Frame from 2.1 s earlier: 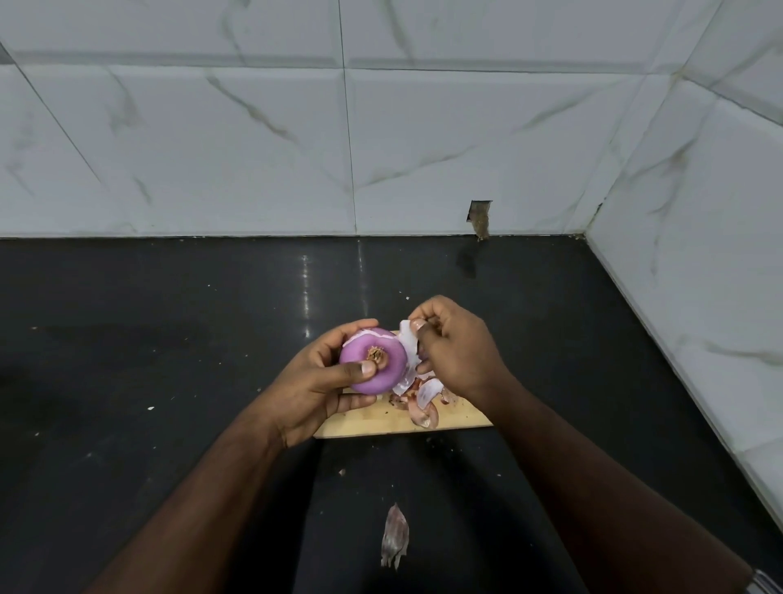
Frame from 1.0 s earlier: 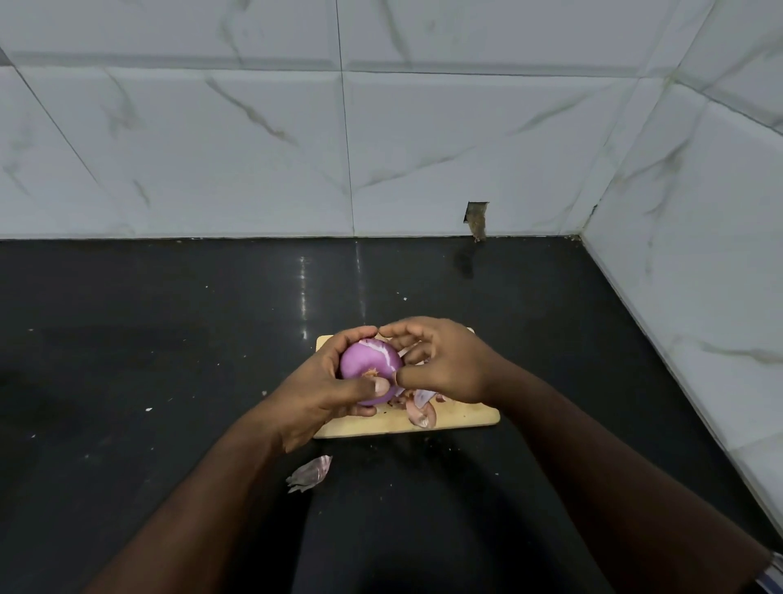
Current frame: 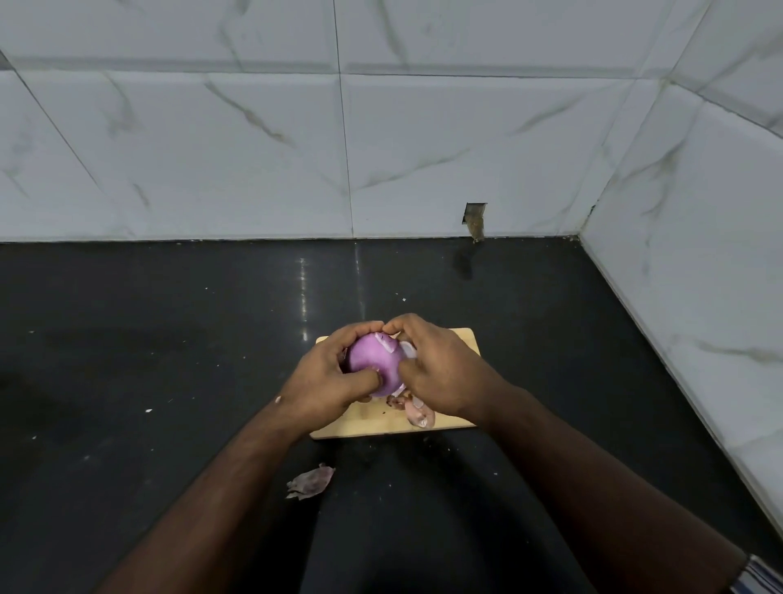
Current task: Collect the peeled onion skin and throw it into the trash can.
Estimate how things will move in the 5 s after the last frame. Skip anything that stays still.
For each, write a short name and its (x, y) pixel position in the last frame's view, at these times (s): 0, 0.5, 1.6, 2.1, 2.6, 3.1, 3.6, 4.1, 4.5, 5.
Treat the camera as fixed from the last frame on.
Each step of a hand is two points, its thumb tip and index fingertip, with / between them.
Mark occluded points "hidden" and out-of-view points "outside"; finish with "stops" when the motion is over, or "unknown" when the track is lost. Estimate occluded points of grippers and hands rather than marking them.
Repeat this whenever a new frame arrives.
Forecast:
peeled purple onion: (377, 363) (379, 368) (373, 376) (376, 377) (380, 379) (366, 355) (333, 339) (341, 359) (356, 386) (346, 390)
bunch of onion peels: (414, 408) (414, 408) (414, 408) (414, 408) (414, 408) (414, 408) (414, 408) (414, 408) (396, 374) (417, 354)
left hand: (384, 379)/(388, 328) (367, 387)/(378, 344) (376, 388)/(376, 333) (379, 390)/(379, 331) (381, 396)/(385, 333) (353, 354)/(363, 331) (318, 334)/(329, 323) (332, 353)/(333, 337) (361, 382)/(343, 363) (325, 377)/(334, 368)
right hand: (399, 358)/(386, 330) (407, 349)/(396, 334) (393, 367)/(376, 343) (396, 379)/(383, 350) (404, 365)/(394, 353) (396, 354)/(393, 343) (415, 350)/(405, 346) (384, 378)/(388, 349) (395, 374)/(390, 328) (354, 392)/(353, 366)

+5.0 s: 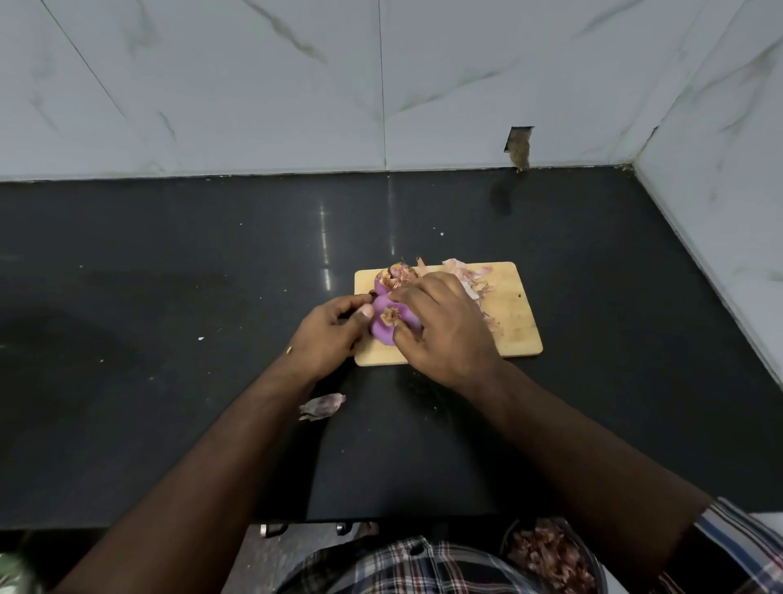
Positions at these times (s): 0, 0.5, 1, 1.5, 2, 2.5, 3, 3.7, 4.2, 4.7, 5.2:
peeled purple onion: (391, 318) (408, 317) stops
bunch of onion peels: (465, 282) (447, 302) (451, 303) (460, 300) (460, 299) (467, 300) (462, 299) (464, 306) (470, 294) (489, 282) (492, 276)
single scrap of dry onion skin: (322, 407) (368, 344) (418, 278) hidden hidden hidden hidden hidden hidden hidden hidden
left hand: (370, 306)/(378, 297) (341, 394)/(339, 387) (411, 264)/(417, 263) (438, 315)/(443, 245) (440, 311)/(444, 280) (452, 317)/(456, 276) (433, 322)/(445, 252) (447, 344)/(455, 280) (454, 294)/(451, 290) (470, 293)/(469, 281) (480, 290)/(478, 276)
right hand: (401, 319)/(398, 295) (454, 326)/(457, 299) (459, 350)/(483, 291) (458, 339)/(479, 262) (460, 341)/(461, 266) (466, 340)/(465, 269) (468, 346)/(475, 261) (462, 343)/(462, 281) (463, 306)/(467, 305) (482, 306)/(471, 293) (473, 282)/(461, 271)

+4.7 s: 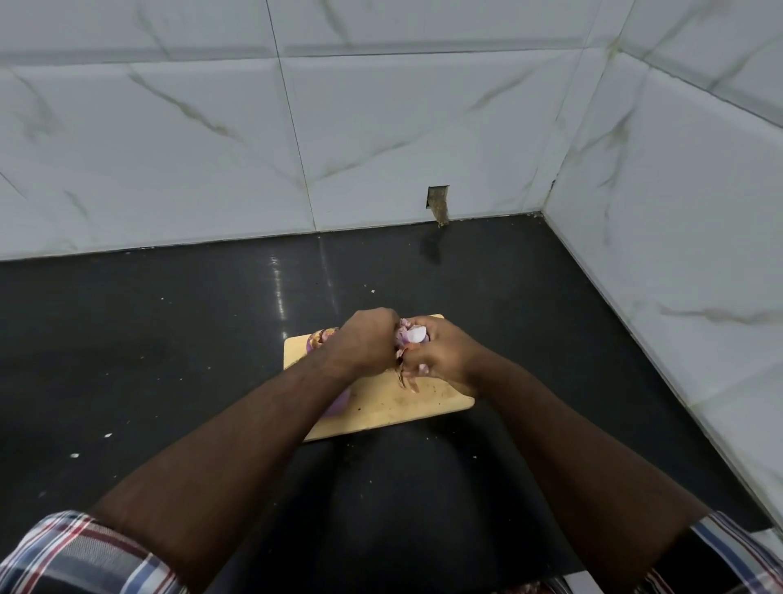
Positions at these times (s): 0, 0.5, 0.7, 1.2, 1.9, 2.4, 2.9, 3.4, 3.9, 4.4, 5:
bunch of onion peels: (411, 343) (413, 337) (412, 335) (416, 332) (417, 321) (417, 327) (444, 332) (445, 334) (443, 335) (455, 347) (555, 437)
left hand: (398, 353)/(397, 340) (406, 349)/(404, 335) (408, 347)/(407, 328) (404, 356)/(414, 327) (384, 332)/(392, 333) (389, 356)/(400, 347) (388, 360)/(387, 350) (391, 359)/(395, 360) (409, 354)/(416, 358) (431, 358)/(437, 353) (526, 451)/(540, 453)
right hand: (408, 367)/(396, 355) (396, 344)/(384, 334) (397, 343)/(392, 327) (400, 347)/(403, 327) (409, 335)/(407, 311) (402, 336)/(403, 321) (431, 337)/(435, 326) (434, 339)/(437, 328) (434, 343)/(437, 331) (441, 357)/(444, 343) (544, 460)/(550, 448)

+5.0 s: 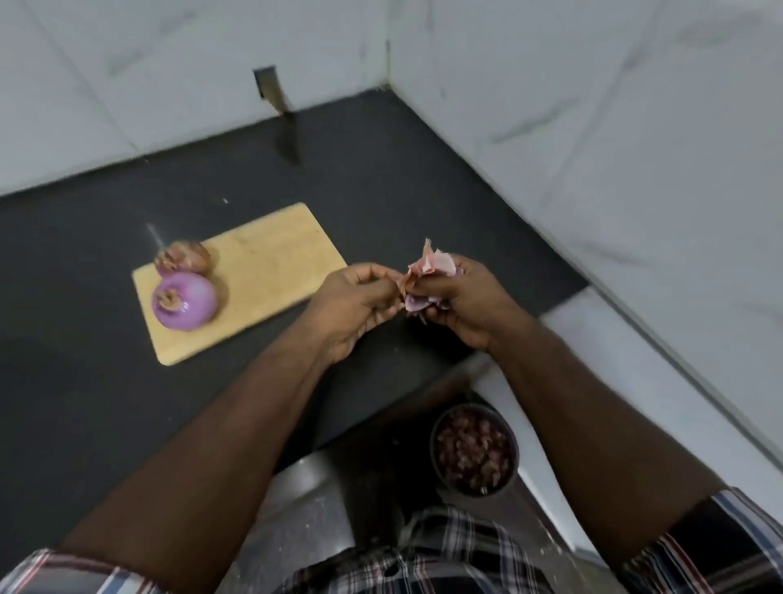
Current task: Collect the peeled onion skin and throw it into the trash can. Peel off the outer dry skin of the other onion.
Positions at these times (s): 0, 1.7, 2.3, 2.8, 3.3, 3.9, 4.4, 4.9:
peeled purple onion: (185, 301) (185, 301) (185, 301) (185, 301) (183, 301) (254, 226) stops
small onion with dry skin: (184, 260) (184, 260) (184, 260) (184, 260) (184, 260) (191, 262) (164, 268) (151, 270)
bunch of onion peels: (428, 279) (475, 432) hidden hidden hidden hidden hidden hidden

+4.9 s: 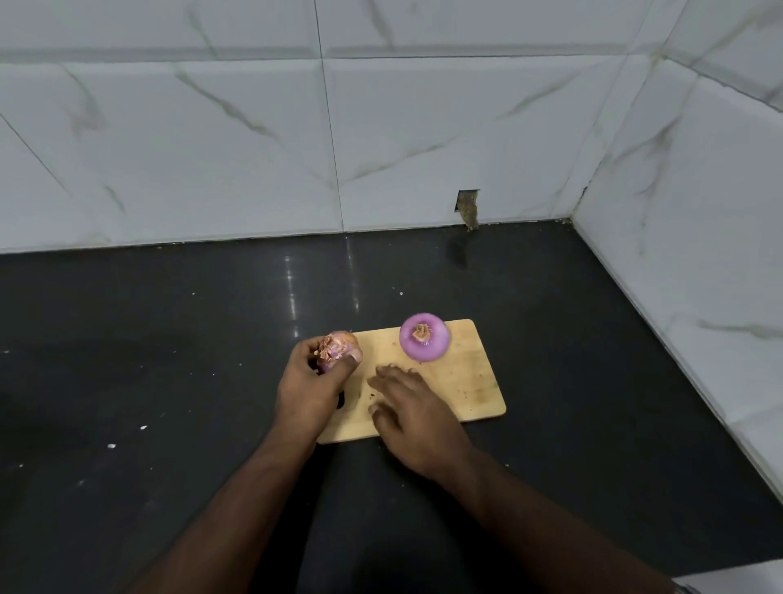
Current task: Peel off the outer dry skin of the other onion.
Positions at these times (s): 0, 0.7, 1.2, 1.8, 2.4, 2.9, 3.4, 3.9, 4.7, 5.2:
peeled purple onion: (425, 337) (355, 346) stops
small onion with dry skin: (339, 352) (321, 373) (362, 384) (413, 372) (419, 377) (419, 375) (422, 381) (426, 388) (422, 376) (412, 379)
left hand: (357, 353)/(336, 344) (343, 389)/(323, 356) (374, 407)/(366, 371) (407, 379)/(410, 355) (417, 397)/(417, 359) (425, 399)/(419, 352) (427, 404)/(427, 363) (426, 414)/(431, 368) (432, 394)/(428, 356) (420, 397)/(420, 360)
right hand: (376, 404)/(366, 378) (348, 372)/(348, 314) (392, 361)/(387, 310) (412, 395)/(414, 346) (433, 383)/(424, 358) (426, 391)/(424, 360) (434, 369)/(429, 369) (441, 368)/(438, 373) (435, 370)/(431, 363) (434, 377)/(425, 367)

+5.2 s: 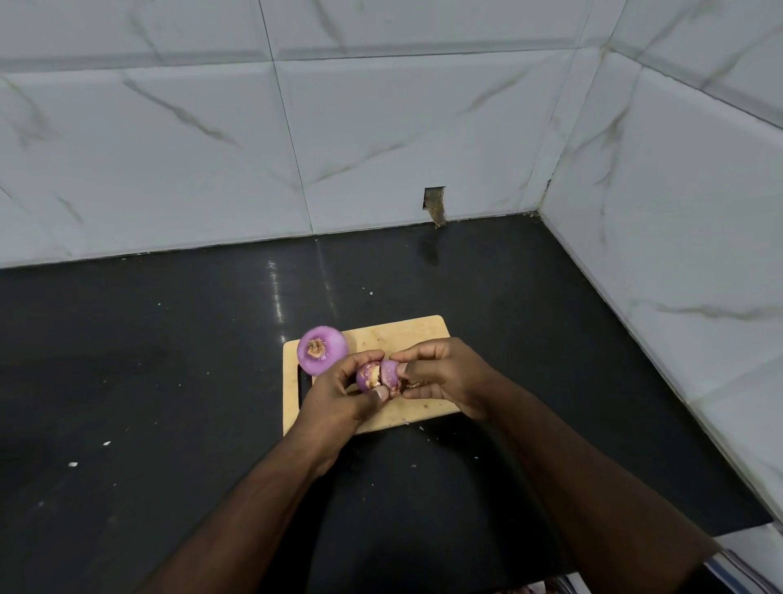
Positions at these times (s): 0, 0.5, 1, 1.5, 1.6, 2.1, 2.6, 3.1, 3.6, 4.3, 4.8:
left hand: (387, 395)/(386, 358) (391, 398)/(396, 357) (385, 399)/(385, 358) (381, 399)/(381, 360) (381, 399)/(381, 361) (378, 393)/(375, 357) (379, 398)/(377, 360) (367, 377)/(370, 361) (365, 365)/(376, 364) (368, 358)/(380, 361) (365, 365)/(378, 367)
right hand: (400, 373)/(391, 364) (403, 385)/(401, 371) (400, 376)/(394, 368) (398, 377)/(388, 364) (399, 381)/(390, 365) (402, 363)/(396, 366) (408, 358)/(402, 369) (409, 363)/(397, 362) (384, 365)/(377, 339) (380, 359)/(376, 349) (384, 367)/(379, 343)

